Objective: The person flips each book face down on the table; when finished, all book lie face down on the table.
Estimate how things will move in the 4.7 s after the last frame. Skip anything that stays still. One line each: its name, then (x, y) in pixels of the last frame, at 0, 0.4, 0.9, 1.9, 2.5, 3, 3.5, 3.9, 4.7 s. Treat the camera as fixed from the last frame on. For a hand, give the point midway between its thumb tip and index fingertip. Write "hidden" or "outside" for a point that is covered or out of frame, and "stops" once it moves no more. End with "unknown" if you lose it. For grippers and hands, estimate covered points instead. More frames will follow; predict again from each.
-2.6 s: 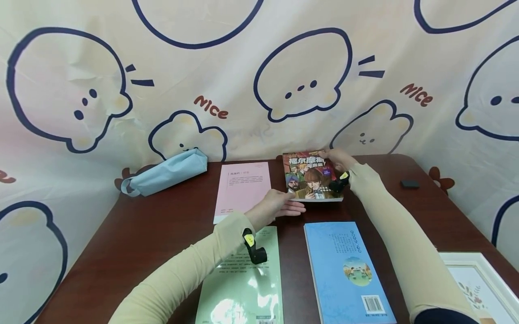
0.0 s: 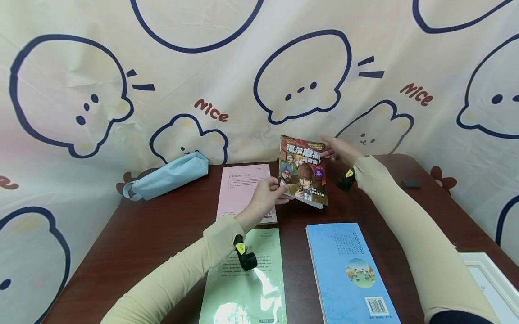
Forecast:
comic book with illustrated red front and green back: (303, 170) (304, 168) (304, 166) (306, 162) (308, 160) (308, 161) (310, 161) stops

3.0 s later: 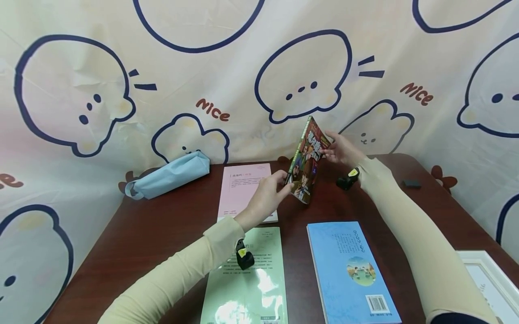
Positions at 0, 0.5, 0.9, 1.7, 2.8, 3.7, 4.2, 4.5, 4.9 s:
comic book with illustrated red front and green back: (308, 160) (311, 160) (310, 160) (313, 161) (315, 164) (316, 168) (316, 170) stops
left hand: (288, 183) (289, 185) (290, 184) (289, 183) (287, 187) (280, 179) (273, 176) (268, 175) (265, 175)
right hand: (322, 139) (320, 140) (320, 141) (321, 141) (322, 149) (325, 152) (324, 149) (322, 150) (319, 152)

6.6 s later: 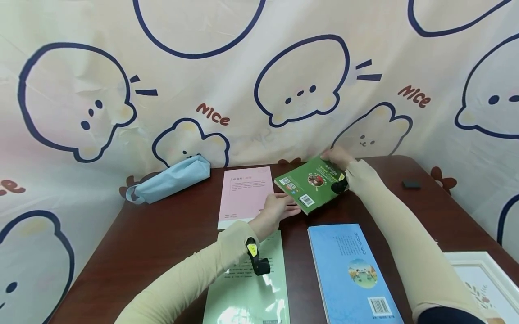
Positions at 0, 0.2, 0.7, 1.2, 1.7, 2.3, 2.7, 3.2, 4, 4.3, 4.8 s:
left hand: (288, 196) (288, 198) (287, 199) (287, 197) (290, 198) (292, 196) (290, 179) (288, 192) stops
right hand: (316, 158) (318, 161) (323, 164) (324, 165) (321, 167) (323, 170) (351, 178) (347, 185) (346, 185) (345, 184) (343, 180)

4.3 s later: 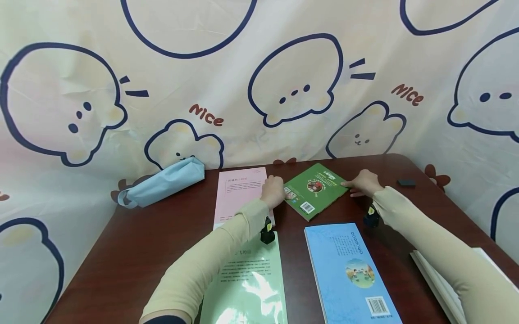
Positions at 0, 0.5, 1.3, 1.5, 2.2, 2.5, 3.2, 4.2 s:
left hand: (283, 193) (286, 191) (288, 197) (289, 203) (288, 206) (289, 208) (294, 205) (293, 207)
right hand: (341, 183) (338, 179) (329, 174) (329, 174) (327, 172) (323, 172) stops

